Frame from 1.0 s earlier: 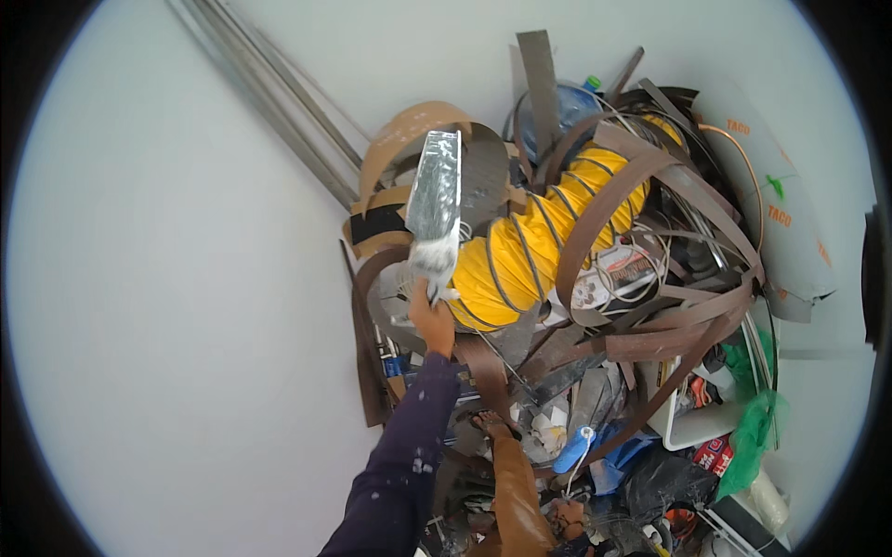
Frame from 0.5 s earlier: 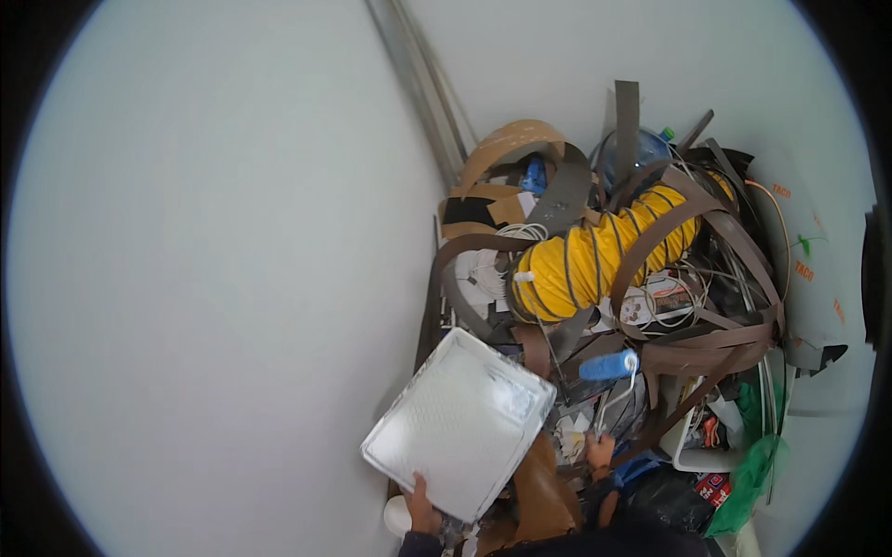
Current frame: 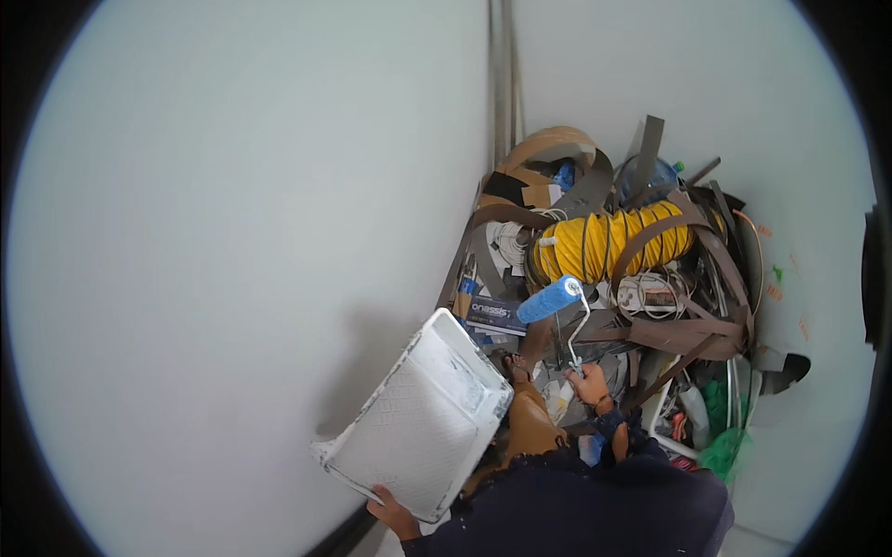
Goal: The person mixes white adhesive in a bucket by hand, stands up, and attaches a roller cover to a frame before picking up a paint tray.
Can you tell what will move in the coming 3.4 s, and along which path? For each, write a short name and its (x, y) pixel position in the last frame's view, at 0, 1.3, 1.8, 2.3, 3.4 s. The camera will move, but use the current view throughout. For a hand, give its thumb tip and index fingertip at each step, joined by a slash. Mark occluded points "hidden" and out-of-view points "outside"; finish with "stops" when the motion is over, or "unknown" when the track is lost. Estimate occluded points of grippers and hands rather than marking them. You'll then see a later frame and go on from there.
white paint tray: (421, 415) outside outside hidden outside
blue paint roller: (569, 313) (425, 524) outside outside outside
left hand: (373, 487)/(381, 487) outside outside outside outside
right hand: (569, 372)/(574, 384) (436, 506)/(429, 494) outside outside outside

